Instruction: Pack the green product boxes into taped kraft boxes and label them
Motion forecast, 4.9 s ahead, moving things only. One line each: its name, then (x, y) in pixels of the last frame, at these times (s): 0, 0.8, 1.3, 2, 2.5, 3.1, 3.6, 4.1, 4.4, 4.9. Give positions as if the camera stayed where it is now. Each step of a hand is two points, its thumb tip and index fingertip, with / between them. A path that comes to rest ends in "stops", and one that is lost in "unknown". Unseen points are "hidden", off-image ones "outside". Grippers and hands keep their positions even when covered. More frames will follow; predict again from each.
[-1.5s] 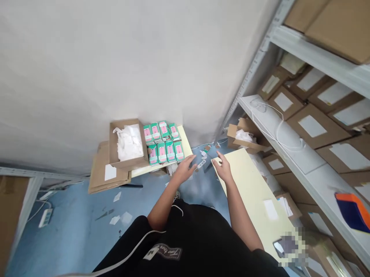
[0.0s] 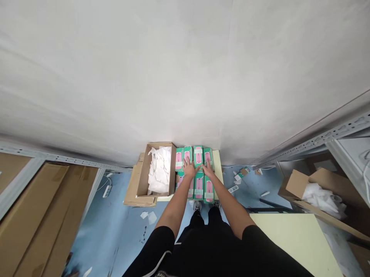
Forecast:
green product box: (198, 156) (205, 162) (254, 204) outside outside outside outside outside outside outside
left hand: (200, 166)/(194, 163) (201, 173)/(202, 165) (240, 211)/(243, 200) outside outside outside outside unknown
right hand: (200, 164)/(202, 158) (204, 172)/(206, 166) (245, 213)/(249, 205) outside outside outside outside outside outside unknown

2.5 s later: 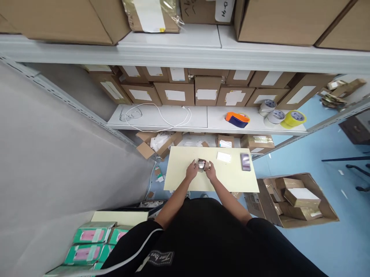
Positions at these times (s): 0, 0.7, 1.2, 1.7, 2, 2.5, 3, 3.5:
green product box: (202, 165) (196, 165) (196, 165) (197, 165) (197, 165) (204, 173) stops
pink tumbler: hidden (197, 164) (197, 164) (196, 162) (202, 154) (216, 160) (213, 152) (210, 146)
right hand: (205, 166)/(206, 161) (197, 168)/(203, 168) (198, 167)/(201, 163) (194, 164)/(199, 160) (203, 151)/(210, 148) (216, 147)/(221, 145) (213, 166)/(214, 142) (207, 161)/(219, 136)

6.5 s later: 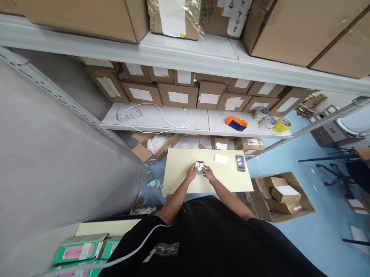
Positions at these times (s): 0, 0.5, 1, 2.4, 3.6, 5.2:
orange and blue tape dispenser: (236, 124) (236, 124) (236, 124) (228, 167) (243, 184) (243, 184)
green product box: (199, 168) (180, 157) (175, 153) (183, 161) stops
left hand: (198, 166)/(197, 163) (178, 156)/(175, 153) (176, 150)/(170, 143) (213, 182)/(211, 172) (170, 269)/(164, 252) outside
right hand: (201, 167)/(203, 167) (180, 158)/(181, 156) unknown

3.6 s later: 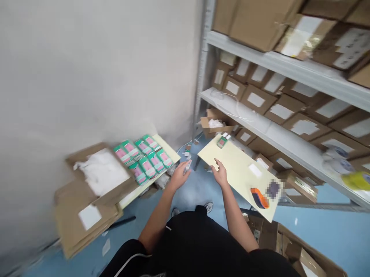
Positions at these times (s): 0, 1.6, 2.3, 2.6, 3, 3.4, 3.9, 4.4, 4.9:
kraft box with white label: (84, 215) (26, 245) (7, 254) outside (23, 213) (120, 180) (133, 175) (104, 183) (91, 192)
open carton of white packing paper: (103, 172) (103, 172) (103, 172) (103, 172) (103, 172) (101, 179) (98, 178) (96, 178) (94, 177)
left hand: (190, 170)/(191, 161) (72, 245)/(68, 246) (17, 270)/(33, 257) outside/(15, 272) (38, 240)/(58, 228) (101, 202)/(102, 200) (102, 210)/(96, 206) unknown
right hand: (212, 166)/(214, 159) (84, 233)/(86, 221) (82, 236)/(93, 223) (62, 244)/(74, 228) (90, 220)/(107, 201) (153, 198)/(164, 186) (164, 193)/(171, 180) (146, 197)/(155, 184) (136, 201)/(145, 189)

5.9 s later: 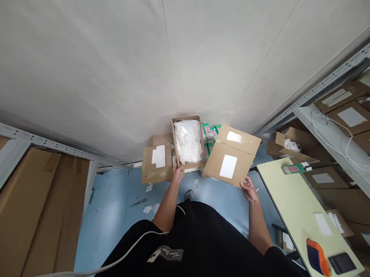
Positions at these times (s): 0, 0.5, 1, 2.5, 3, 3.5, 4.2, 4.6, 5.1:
kraft box with white label: (232, 155) (246, 162) (242, 162) (318, 194) (306, 188) (319, 198) (319, 196) (321, 192) (323, 193)
right hand: (241, 183)/(245, 178) (255, 190)/(258, 185) (253, 190)/(256, 184) (317, 224)/(315, 220) (288, 195)/(295, 194) (322, 216)/(316, 215) (337, 216)/(334, 214) (337, 208)/(329, 205) (326, 205)/(333, 205)

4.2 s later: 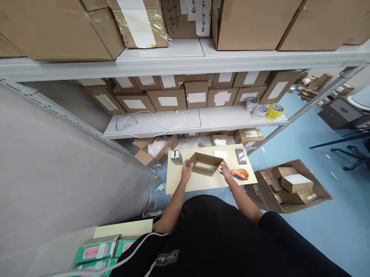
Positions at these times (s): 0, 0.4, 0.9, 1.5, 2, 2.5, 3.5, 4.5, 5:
left hand: (193, 163)/(188, 159) (196, 171)/(188, 163) (194, 173)/(192, 167) (197, 169)/(195, 165) (198, 169)/(193, 156) (198, 168)/(193, 158) (198, 168)/(190, 155) (192, 163)/(187, 160) unknown
right hand: (219, 163)/(219, 158) (214, 162)/(213, 158) (211, 170)/(213, 159) (216, 164)/(216, 163) (215, 166)/(216, 157) (208, 171)/(211, 159) (210, 169)/(210, 163) (217, 173)/(220, 162) (237, 178)/(238, 173)

